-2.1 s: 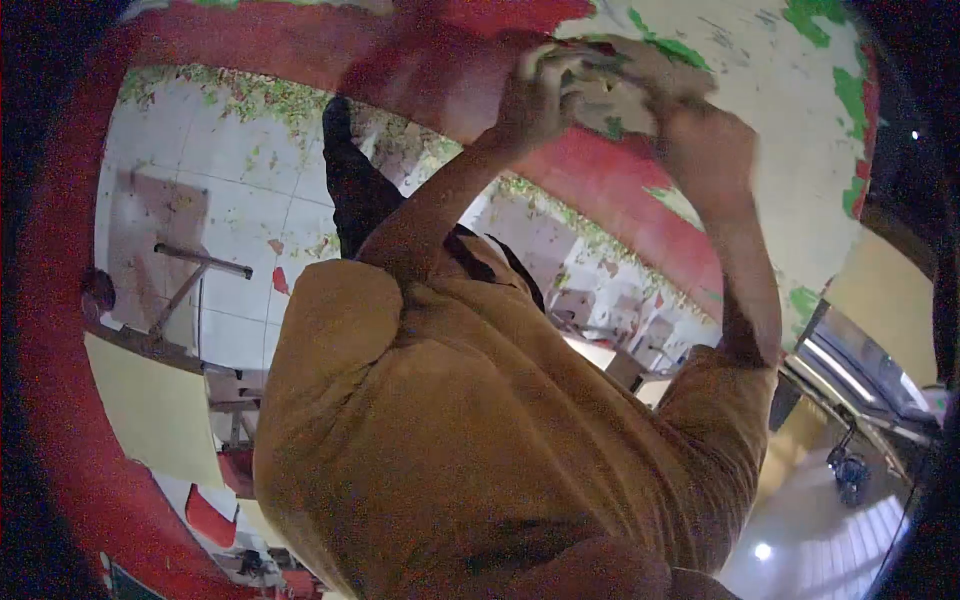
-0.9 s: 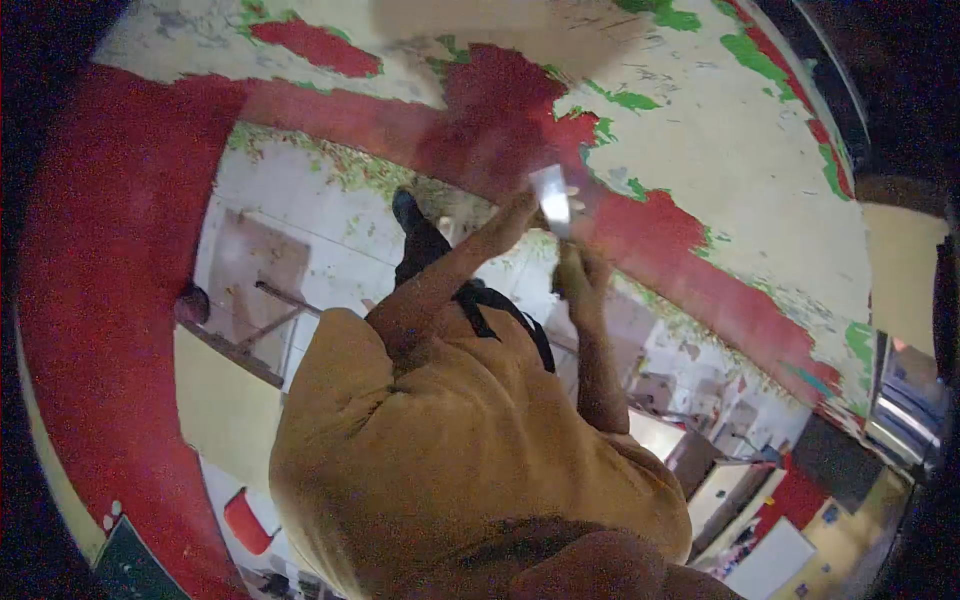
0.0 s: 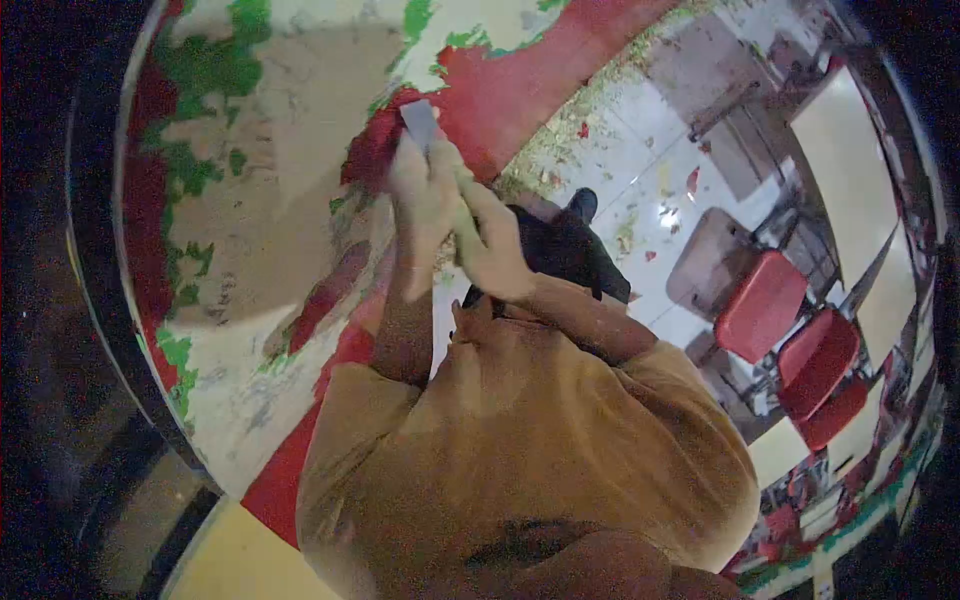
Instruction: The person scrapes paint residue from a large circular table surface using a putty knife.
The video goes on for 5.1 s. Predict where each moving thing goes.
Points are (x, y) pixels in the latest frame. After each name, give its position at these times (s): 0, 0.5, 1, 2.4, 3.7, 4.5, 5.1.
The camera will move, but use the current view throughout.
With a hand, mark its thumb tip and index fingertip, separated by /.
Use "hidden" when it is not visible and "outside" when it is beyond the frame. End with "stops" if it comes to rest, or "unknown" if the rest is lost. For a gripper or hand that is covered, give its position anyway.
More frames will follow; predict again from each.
metal putty knife: (430, 150) (415, 154) (401, 169) (359, 212) (364, 224) (366, 229) (356, 250)
left hand: (441, 134)/(446, 120) (415, 143)/(436, 144) (417, 177)/(430, 151) (370, 218)/(356, 225) (373, 209)/(389, 220) (376, 210)/(397, 224) (357, 227)/(372, 237)
right hand: (455, 204)/(459, 162) (419, 185)/(415, 148) (400, 206)/(386, 182) (373, 254)/(368, 230) (382, 279)/(378, 259) (398, 271)/(389, 248) (386, 284)/(376, 269)

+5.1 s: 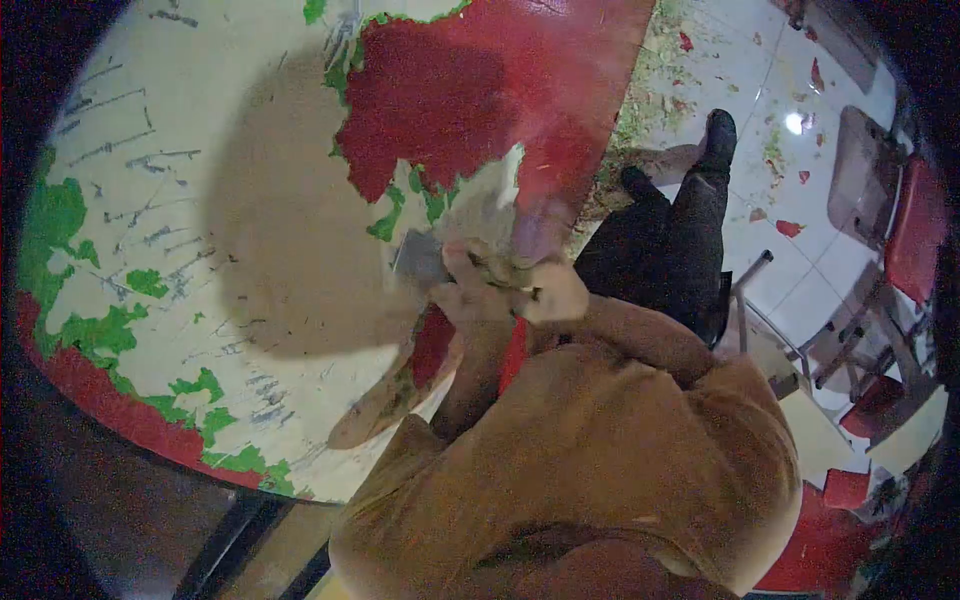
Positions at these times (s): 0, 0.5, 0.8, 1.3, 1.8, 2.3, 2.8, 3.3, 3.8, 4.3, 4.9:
metal putty knife: (456, 265) (446, 274) (455, 268) (455, 249) (444, 228) (422, 196) (447, 209) (453, 247) (442, 250) (443, 241) (440, 234)
left hand: (440, 240)/(468, 246) (434, 254)/(462, 253) (436, 242)/(463, 243) (449, 222)/(468, 230) (442, 208)/(478, 221) (448, 203)/(469, 200) (451, 187)/(485, 199) (444, 213)/(482, 226) (435, 230)/(472, 242) (434, 212)/(478, 227) (429, 200)/(477, 208)
right hand: (512, 294)/(494, 276) (499, 300)/(474, 279) (498, 298)/(480, 281) (503, 285)/(507, 288) (501, 275)/(477, 244) (491, 249)/(462, 230) (501, 246)/(478, 225) (493, 268)/(470, 244) (494, 288)/(467, 264) (497, 266)/(472, 245) (486, 270)/(465, 239)

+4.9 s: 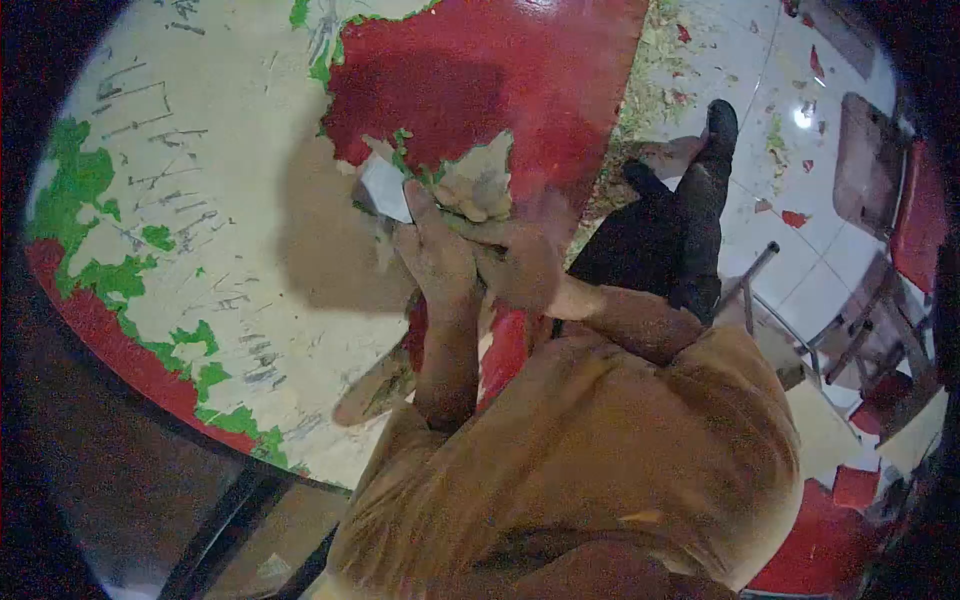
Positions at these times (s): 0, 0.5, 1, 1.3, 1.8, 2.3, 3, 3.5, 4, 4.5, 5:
metal putty knife: (420, 208) (423, 189) (441, 129) (684, 76) hidden (870, 128) (882, 127) (884, 96) (865, 108) (892, 168) (818, 71)
left hand: (407, 175)/(453, 183) (406, 162)/(458, 176) (447, 130)/(469, 123) (446, 149)/(390, 101) (468, 161)/(430, 131) (543, 119)/(486, 88) (390, 100)/(377, 114) (552, 48)/(519, 40) outside outside (614, 12)/(601, 12)
right hand: (465, 242)/(445, 214) (468, 221)/(437, 187) (477, 176)/(462, 145) (693, 117)/(686, 78) unknown

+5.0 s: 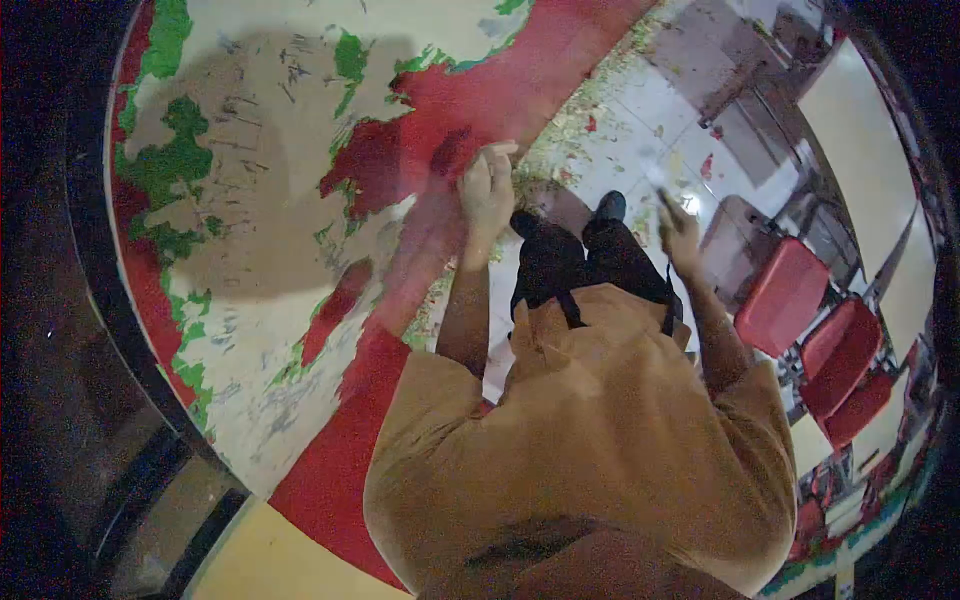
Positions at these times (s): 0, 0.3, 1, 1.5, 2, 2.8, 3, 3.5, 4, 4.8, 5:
metal putty knife: (665, 195) (429, 158) (384, 163) (380, 163) (381, 161) (379, 140) (376, 153) (372, 163) (371, 156) (387, 131) (385, 132)
left hand: (513, 156)/(508, 147) (397, 143)/(433, 123) (369, 144)/(408, 155) (366, 137)/(398, 157) (367, 138)/(400, 154) (370, 120)/(399, 141) (348, 138)/(374, 153) (358, 150)/(380, 162) (358, 140)/(388, 156) (376, 104)/(402, 126) (380, 106)/(413, 125)
right hand: (662, 210)/(660, 196) (466, 189)/(456, 170) (433, 204)/(422, 186) (421, 207)/(412, 195) (413, 188)/(400, 163) (406, 162)/(392, 135) (406, 173)/(395, 142) (398, 207)/(384, 164) (402, 199)/(391, 167) (415, 170)/(409, 151) (422, 176)/(416, 160)

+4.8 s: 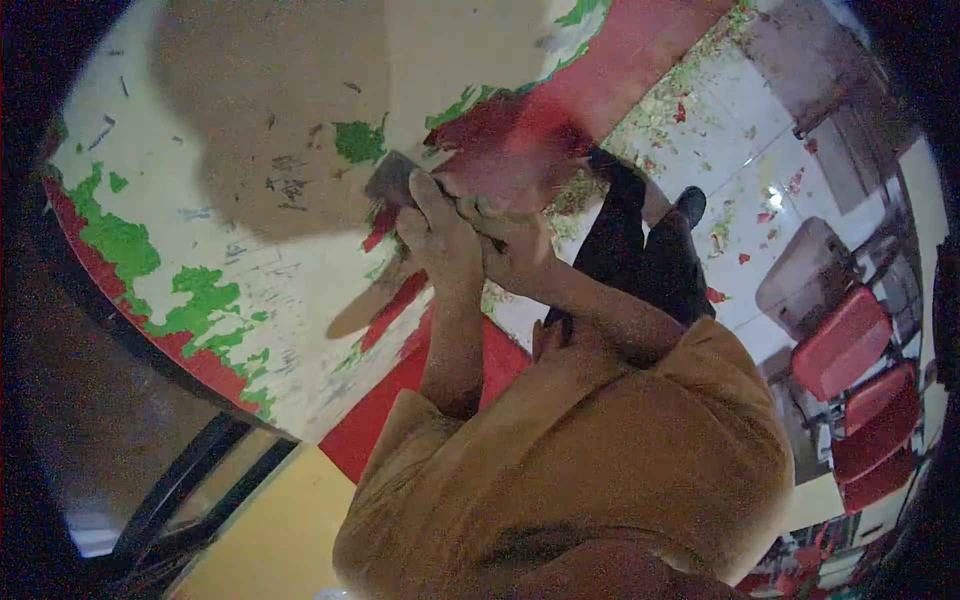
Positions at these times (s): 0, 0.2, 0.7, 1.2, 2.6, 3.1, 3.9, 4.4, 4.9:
metal putty knife: (429, 192) (427, 189) (411, 180) (424, 179) (429, 182) (413, 170) (455, 155) (425, 165) outside
left hand: (410, 169)/(444, 187) (415, 172)/(456, 190) (434, 173)/(409, 187) (422, 159)/(447, 183) (445, 145)/(443, 155) (375, 151)/(426, 176) (449, 140)/(479, 161) (412, 145)/(439, 163) (405, 140)/(365, 102)
right hand: (462, 232)/(456, 209) (471, 233)/(466, 212) (452, 247)/(440, 208) (472, 230)/(469, 216) (475, 215)/(474, 200) (474, 218)/(463, 193) (493, 218)/(486, 170) (497, 233)/(473, 201) (518, 119)/outside

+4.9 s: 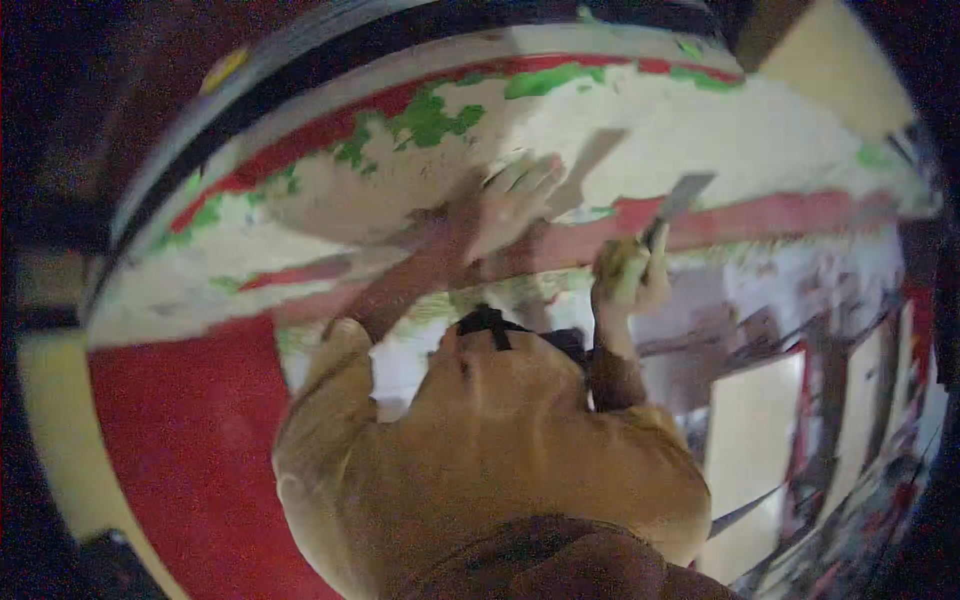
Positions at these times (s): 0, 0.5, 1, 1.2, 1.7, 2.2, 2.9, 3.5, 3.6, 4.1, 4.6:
metal putty knife: (662, 219) (694, 232) (672, 261) (665, 252) (549, 272) (541, 207) (561, 210) (557, 188) (550, 180) (555, 192) (565, 199)
left hand: (545, 199)/(559, 173) (533, 138)/(494, 100) (519, 213)/(476, 188) (417, 219)/(386, 222) (475, 259)/(489, 240) (531, 202)/(554, 216) (553, 193)/(577, 204) (544, 184)/(574, 198) (551, 184)/(575, 196) (548, 186)/(570, 194) (546, 190)/(573, 203)
right hand: (638, 244)/(660, 212) (695, 254)/(696, 227) (671, 290)/(679, 251) (672, 272)/(662, 270) (549, 305)/(550, 268) (565, 251)/(566, 232) (582, 242)/(577, 225) (590, 237)/(597, 228) (584, 235)/(593, 227) (593, 235)/(607, 234) (593, 239)/(600, 236)

